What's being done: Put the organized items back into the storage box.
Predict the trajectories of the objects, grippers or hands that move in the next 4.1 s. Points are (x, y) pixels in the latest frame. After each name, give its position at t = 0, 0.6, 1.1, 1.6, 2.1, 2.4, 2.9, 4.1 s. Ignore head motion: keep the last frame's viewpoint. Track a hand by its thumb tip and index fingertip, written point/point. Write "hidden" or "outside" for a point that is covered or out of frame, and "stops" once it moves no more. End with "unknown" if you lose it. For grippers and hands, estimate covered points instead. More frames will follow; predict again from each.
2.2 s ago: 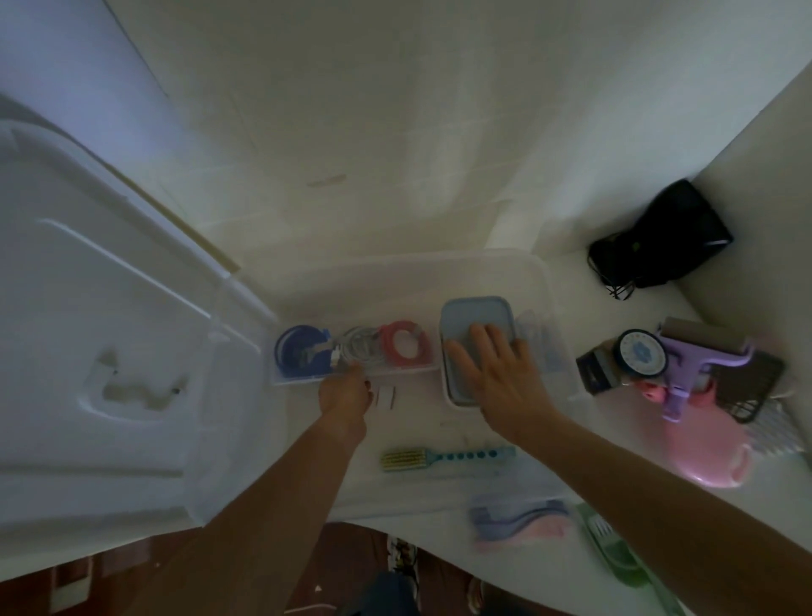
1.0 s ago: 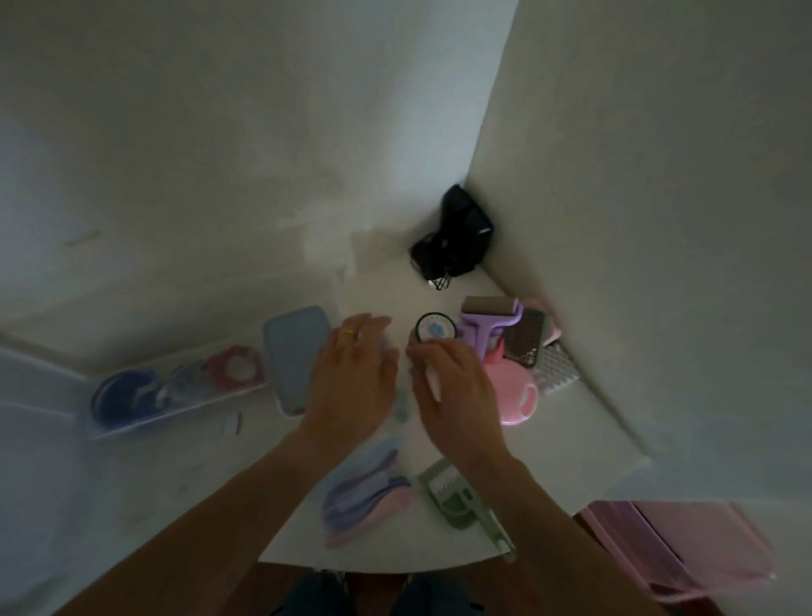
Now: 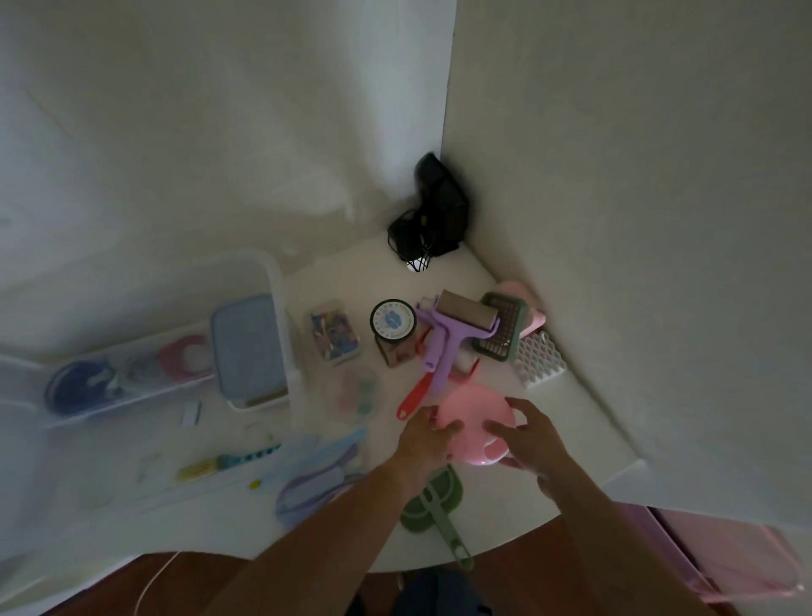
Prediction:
round pink container: (475, 423) (173, 345) (47, 415) (39, 370) (35, 377) stops
square jar with round black-rimmed lid: (395, 329) (395, 329) (395, 329) (395, 329) (395, 329) (395, 329) (387, 327) (84, 390)
left hand: (466, 422)/(451, 412) (112, 361)/(120, 342) (4, 433)/outside (42, 435)/outside (104, 398)/(92, 340) (273, 377)/(265, 325) (366, 378)/(358, 334) (28, 459)/(19, 375)
right hand: (482, 426)/(501, 400) (137, 358)/(201, 298) (25, 424)/(90, 388) (49, 377)/(91, 356) (102, 388)/(107, 367) (336, 386)/(343, 369) (394, 357)/(375, 295) (9, 437)/(18, 360)

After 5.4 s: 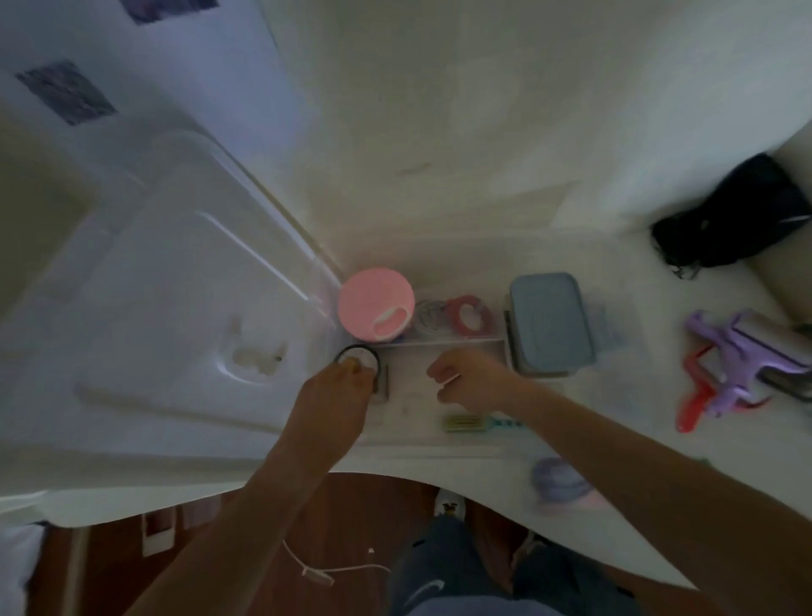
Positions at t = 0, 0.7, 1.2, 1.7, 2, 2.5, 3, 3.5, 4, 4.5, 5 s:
zip bag of pastel brushes: (562, 483) (562, 483) (578, 467) (621, 486) (635, 454) (471, 302) (554, 313) (561, 291) (561, 295) (553, 322) (553, 322)
left hand: (345, 418)/(356, 399) (715, 517)/(735, 482) (584, 536)/(569, 460) (602, 507)/(616, 479) (654, 515)/(628, 427) (448, 288)/(433, 266) (545, 334)/(545, 297) (558, 327)/(564, 287) (556, 339)/(558, 294) (806, 379)/(776, 355) (725, 383)/(710, 384)
right hand: (439, 397)/(431, 374) (785, 504)/(791, 479) (707, 533)/(723, 495) (640, 487)/(632, 439) (694, 424)/(698, 419) (514, 277)/(518, 265) (585, 345)/(602, 316) (561, 337)/(574, 297) (566, 351)/(576, 305) outside/(804, 397) (733, 389)/(717, 380)

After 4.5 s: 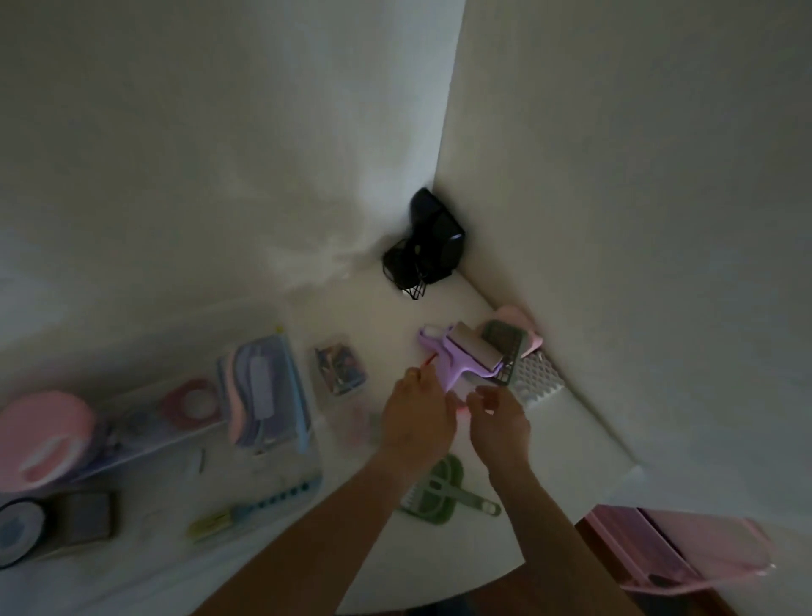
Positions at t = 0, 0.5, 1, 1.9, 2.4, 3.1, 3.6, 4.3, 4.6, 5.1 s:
purple lint roller with brown roll: (468, 354) (469, 357) (478, 319) (87, 512) (40, 536) (68, 517) (42, 549) (122, 475) (130, 488) (127, 499)
purple lint roller with white roll: (436, 348) (438, 354) (430, 319) (73, 545) (10, 589) (20, 598) (53, 588) (65, 533) (90, 528) (143, 531)
left hand: (448, 386)/(434, 368) (434, 394)/(431, 395) (414, 366)/(416, 371) (7, 586)/(31, 570) outside outside (15, 571)/outside (36, 484)/(15, 502) (57, 497)/(56, 498) (155, 487)/(131, 471)
right hand: (474, 395)/(470, 394) (440, 397)/(432, 392) (470, 365)/(464, 365) (98, 528)/(118, 504) (68, 505)/(86, 511) (91, 491)/(107, 489) (79, 522)/(101, 524) (149, 444)/(163, 447) (173, 453)/(185, 456) (172, 483)/(163, 484)

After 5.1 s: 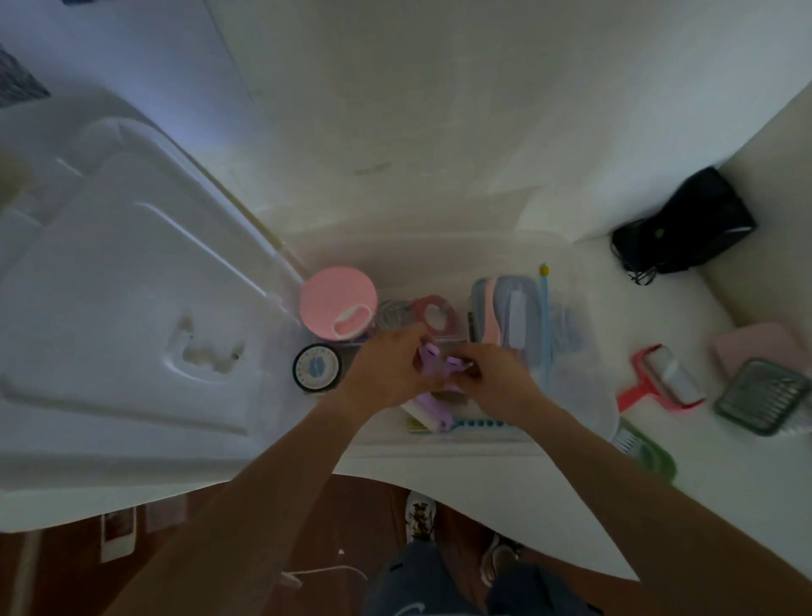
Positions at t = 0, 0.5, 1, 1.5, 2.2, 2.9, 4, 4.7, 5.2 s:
purple lint roller with brown roll: (449, 373) (442, 371) (422, 357) (451, 382) (502, 396) (508, 386) stops
purple lint roller with white roll: (428, 404) (424, 403) (412, 384) (440, 410) (497, 414) (494, 408) stops
blue brush with yellow bristles: (467, 423) (467, 423) (440, 418) (534, 356) (544, 360) (552, 362) (341, 421) stops
red lint roller: (662, 380) (662, 380) (662, 380) (662, 380) (662, 380) (662, 380) (662, 380) (687, 379) (746, 362)
left hand: (453, 373)/(428, 353) (448, 358)/(436, 364) (431, 356)/(421, 347) (463, 373)/(440, 381) (466, 413)/(454, 392) (472, 410)/(456, 405) (407, 364)/(396, 367) (667, 426)/(677, 389) (741, 400)/(734, 401)
right hand: (452, 374)/(443, 373) (473, 378)/(463, 367) (453, 423)/(458, 421) (538, 377)/(543, 372) (539, 383)/(550, 364) (557, 384)/(562, 371) (432, 380)/(417, 355) (737, 461)/(735, 448) (751, 431)/(771, 386)

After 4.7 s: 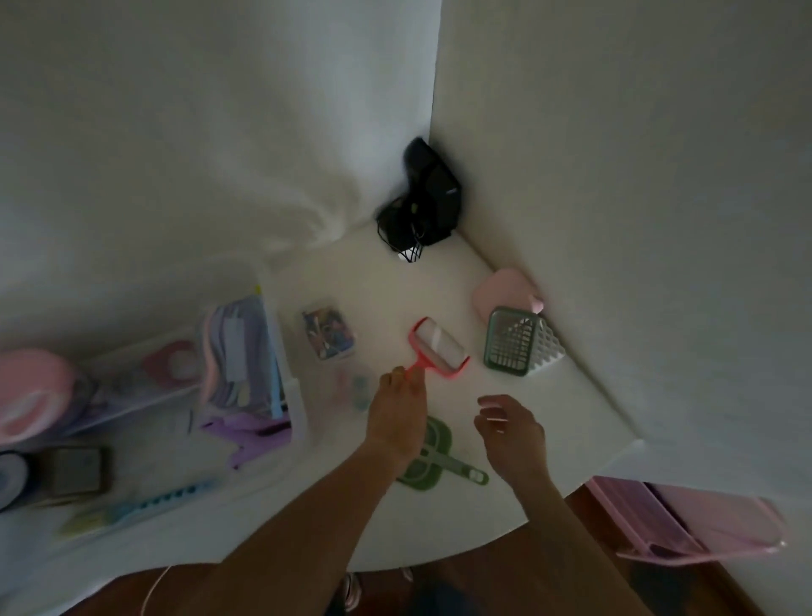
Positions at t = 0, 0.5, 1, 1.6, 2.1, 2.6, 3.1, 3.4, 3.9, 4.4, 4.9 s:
red lint roller: (435, 349) (455, 323) (212, 342) (243, 448) (242, 447) (230, 439) (242, 434) stops
green dustpan and brush set: (431, 457) (431, 457) (431, 457) (431, 457) (431, 457) (431, 457) (431, 457) (431, 457) (422, 447) (421, 402) (431, 428)
dark green grid tray: (510, 340) (510, 340) (510, 340) (510, 340) (510, 340) (510, 340) (510, 340) (510, 340) (510, 341) (473, 400) (481, 400)
left hand: (413, 405)/(419, 364) (440, 366)/(436, 369) (74, 390)/(85, 376) (205, 424)/(209, 419) (210, 418)/(214, 410) (199, 423)/(220, 394) (146, 411)/(161, 389) (401, 498)/(401, 430) (412, 464)/(355, 458) (429, 409)/(422, 394) (536, 319)/(498, 269)
right hand: (477, 417)/(476, 404) (460, 391)/(459, 344) (173, 386)/(168, 364) (224, 464)/(228, 455) (211, 439)/(235, 437) (197, 411)/(220, 428) (250, 435)/(257, 413) (441, 455)/(452, 426) (518, 351)/(531, 345) (490, 393)/(492, 391) (522, 367)/(554, 334)

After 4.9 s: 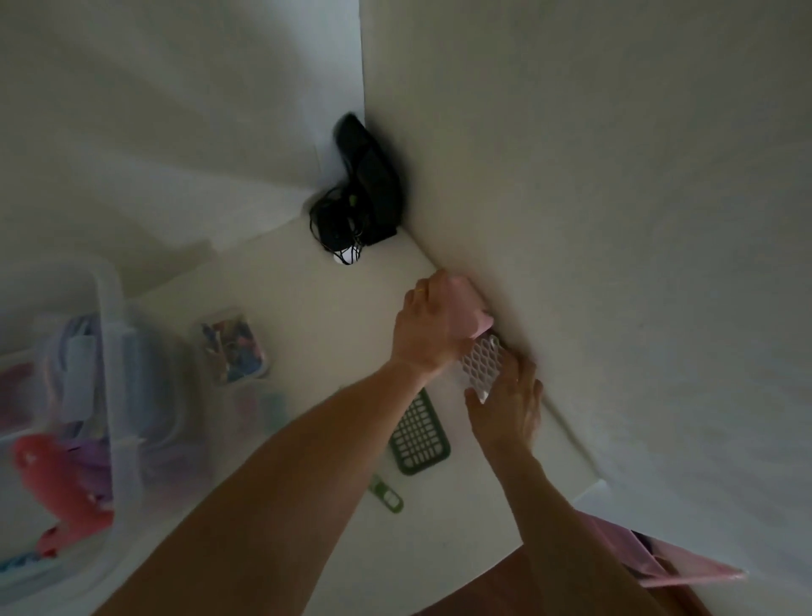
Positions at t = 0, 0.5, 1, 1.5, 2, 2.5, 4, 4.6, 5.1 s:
dark green grid tray: (417, 434) (417, 434) (417, 434) (417, 434) (409, 358) outside outside outside outside
pink square box: (464, 307) (379, 368) (355, 425) (321, 413) (250, 445) outside (37, 502) (21, 507) (28, 500)
white lattice holder: (482, 365) (467, 375) (388, 389) (344, 392) (271, 434) outside (25, 472) (10, 477) (24, 473)
left hand: (484, 340)/(441, 278) (356, 370)/(380, 334) (357, 387)/(367, 352) (341, 400)/(304, 366) (266, 458)/(276, 401) outside (15, 474)/(45, 468) (1, 471)/(23, 465) (4, 457)/(38, 444)
right hand: (468, 395)/(506, 356) (448, 404)/(487, 355) (368, 429)/(415, 356) (430, 426)/(453, 405) (449, 366)/(460, 347) outside outside outside outside

